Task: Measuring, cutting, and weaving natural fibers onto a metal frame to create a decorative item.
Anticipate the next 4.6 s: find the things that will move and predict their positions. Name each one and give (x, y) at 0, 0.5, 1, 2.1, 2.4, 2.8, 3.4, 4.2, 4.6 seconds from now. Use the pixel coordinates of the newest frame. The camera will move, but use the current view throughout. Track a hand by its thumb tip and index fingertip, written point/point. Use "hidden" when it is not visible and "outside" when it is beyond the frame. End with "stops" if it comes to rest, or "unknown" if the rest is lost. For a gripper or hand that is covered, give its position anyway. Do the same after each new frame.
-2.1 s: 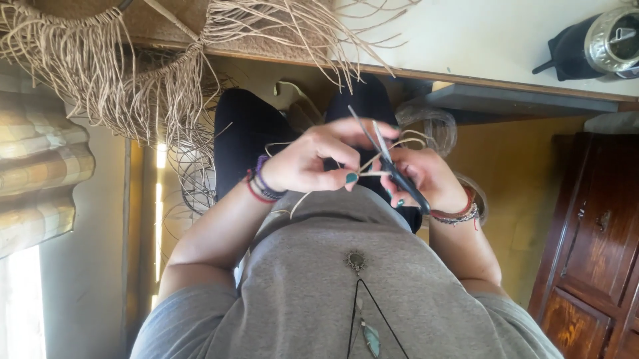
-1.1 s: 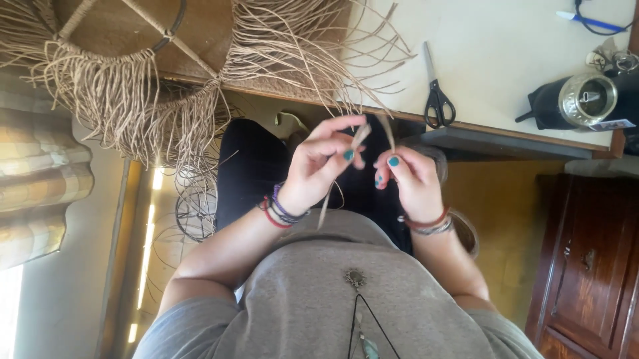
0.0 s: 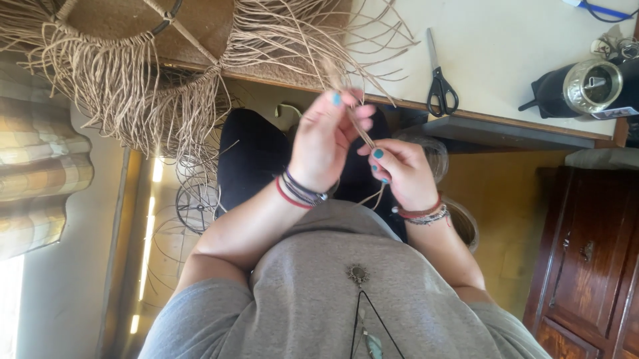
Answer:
bunch of tan fiber cords: (359, 128) (376, 159) (384, 165) (357, 143) (389, 161) (372, 151) (396, 166) (362, 157) (372, 162)
left hand: (336, 95)/(351, 104) (330, 114)/(305, 69) (369, 163)/(356, 169) (273, 130)/(274, 134) (383, 179)/(380, 150) (322, 146)/(315, 150) (398, 172)/(397, 159) (354, 154)/(351, 161) (348, 163)/(345, 170)
right hand: (377, 151)/(367, 154) (406, 168)/(398, 168) (406, 168)/(397, 169) (451, 160)/(442, 155) (398, 165)/(395, 168) (452, 159)/(445, 160) (409, 163)/(404, 167) (381, 161)/(372, 133) (423, 162)/(414, 168)

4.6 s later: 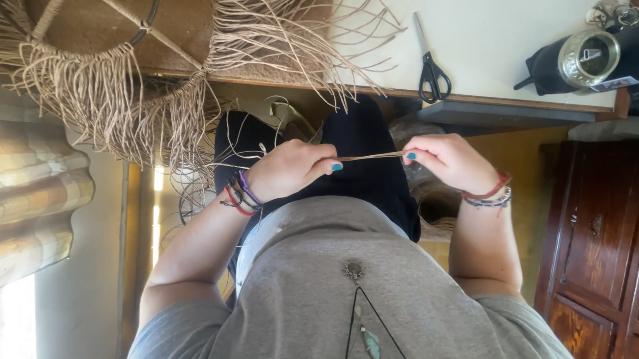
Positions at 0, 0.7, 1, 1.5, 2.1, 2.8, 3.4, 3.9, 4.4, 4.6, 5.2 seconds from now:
black-handled scissors: (428, 64) (429, 63) (432, 74) (395, 157) (379, 155) (435, 81) (450, 64) stops
bunch of tan fiber cords: (359, 158) (349, 144) (338, 137) (327, 135) (341, 158) (335, 157) (339, 134) (356, 133) (306, 111) (369, 146) (370, 147)
left hand: (333, 161)/(332, 168) (364, 138)/(367, 151) (348, 130)/(353, 145) (342, 127)/(345, 141) (355, 156)/(355, 169) (346, 156)/(348, 172) (345, 131)/(358, 143) (359, 128)/(375, 130) (177, 45)/(185, 34) (243, 72)/(196, 38) (282, 142)/(281, 144)
right hand: (412, 153)/(404, 160) (429, 94)/(428, 79) (435, 105)/(449, 81) (394, 186)/(387, 163) (372, 188)/(369, 170) (421, 115)/(436, 89) (386, 133)/(374, 144) (364, 144)/(355, 137) (399, 162)/(389, 162) (407, 161)/(401, 159) (461, 160)/(451, 159)

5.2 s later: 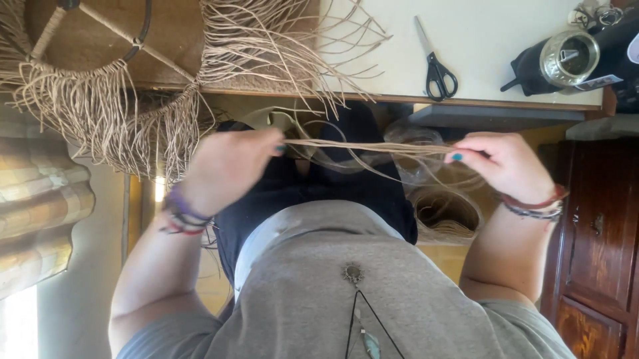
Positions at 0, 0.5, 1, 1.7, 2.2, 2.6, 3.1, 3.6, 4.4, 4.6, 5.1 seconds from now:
black-handled scissors: (434, 64) (434, 64) (434, 64) (434, 64) (434, 64) (434, 64) (434, 64) (434, 64) (446, 63) (447, 75) (389, 161)
bunch of tan fiber cords: (364, 147) (380, 156) (362, 149) (373, 163) (371, 146) (300, 135) (351, 144) (361, 150) (342, 141) (325, 131) (317, 129)
left hand: (277, 144)/(277, 145) (386, 189)/(385, 137) (277, 140)/(294, 138) (368, 212)/(386, 130) (336, 148)/(338, 146) (273, 130)/(282, 127) (319, 132)/(329, 137) (317, 145)/(328, 135) (347, 139)/(347, 147) (333, 128)/(336, 137) (325, 128)/(328, 130)
right hand: (456, 157)/(446, 156) (384, 165)/(389, 168) (455, 155)/(436, 146) (391, 157)/(380, 145) (421, 151)/(402, 142) (444, 142)/(433, 144) (379, 151)/(371, 157) (420, 145)/(405, 145) (450, 90)/(457, 69) (448, 97)/(462, 87) (394, 195)/(385, 168)

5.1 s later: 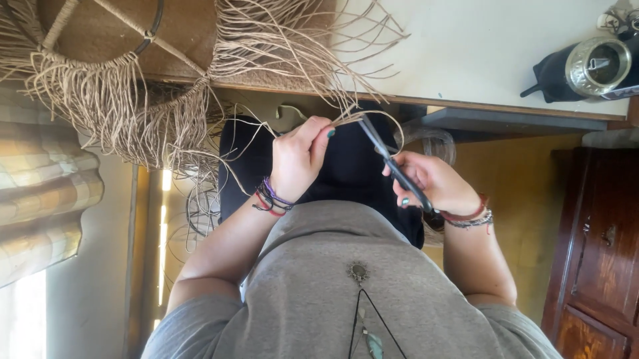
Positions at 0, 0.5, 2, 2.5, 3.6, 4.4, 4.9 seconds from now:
black-handled scissors: (393, 165) (387, 151) (445, 60) (378, 91) stops
bunch of tan fiber cords: (321, 130) (335, 146) (298, 203) (222, 170) (151, 158) stops
left hand: (330, 129)/(333, 131) (339, 145)/(344, 150) (302, 210)/(308, 213) (221, 174)/(231, 181) (144, 161)/(163, 168) stops
right hand: (397, 198)/(389, 170) (385, 187)/(371, 135) (452, 82)/(457, 71) (282, 126)/(278, 143) (50, 68)/(61, 76) (31, 58)/(62, 69) (33, 59)/(59, 71)

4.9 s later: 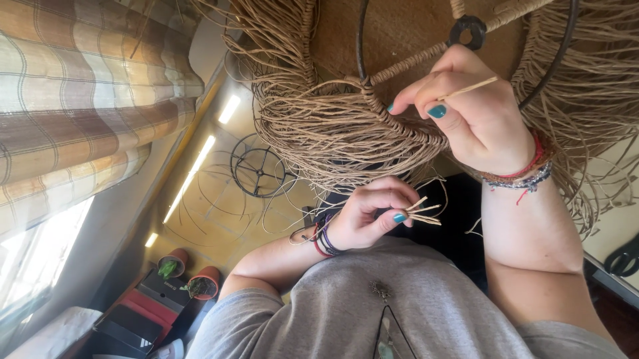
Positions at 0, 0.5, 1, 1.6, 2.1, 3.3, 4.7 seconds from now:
right hand: (422, 105)/(416, 116) (421, 107)/(414, 115) (430, 115)/(428, 124) (426, 118)/(423, 128) (431, 119)/(434, 132) (447, 117)/(451, 137) (472, 116)/(464, 135)

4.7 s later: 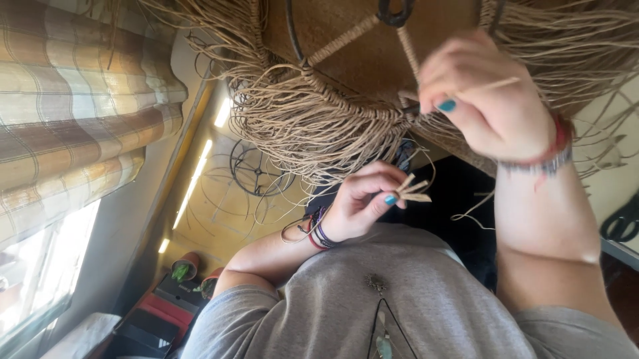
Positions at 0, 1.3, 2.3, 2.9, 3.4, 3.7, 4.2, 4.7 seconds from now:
bunch of tan fiber cords: (397, 193) (568, 299) (569, 261) (507, 227) (526, 280) (521, 262) (526, 280) (498, 251)
left hand: (397, 196)/(402, 200) (580, 315)/(587, 305) (570, 248)/(577, 252) (450, 139)/(462, 129) (534, 285)/(559, 269) (479, 249)/(487, 254) (538, 300)/(561, 266) (434, 227)/(436, 226)
right hand: (438, 92)/(432, 113) (562, 294)/(548, 319) (575, 277)/(542, 275) (567, 282)/(556, 289) (535, 275)/(522, 280) (577, 283)/(565, 283) (532, 274)/(518, 255) (570, 279)/(554, 259)

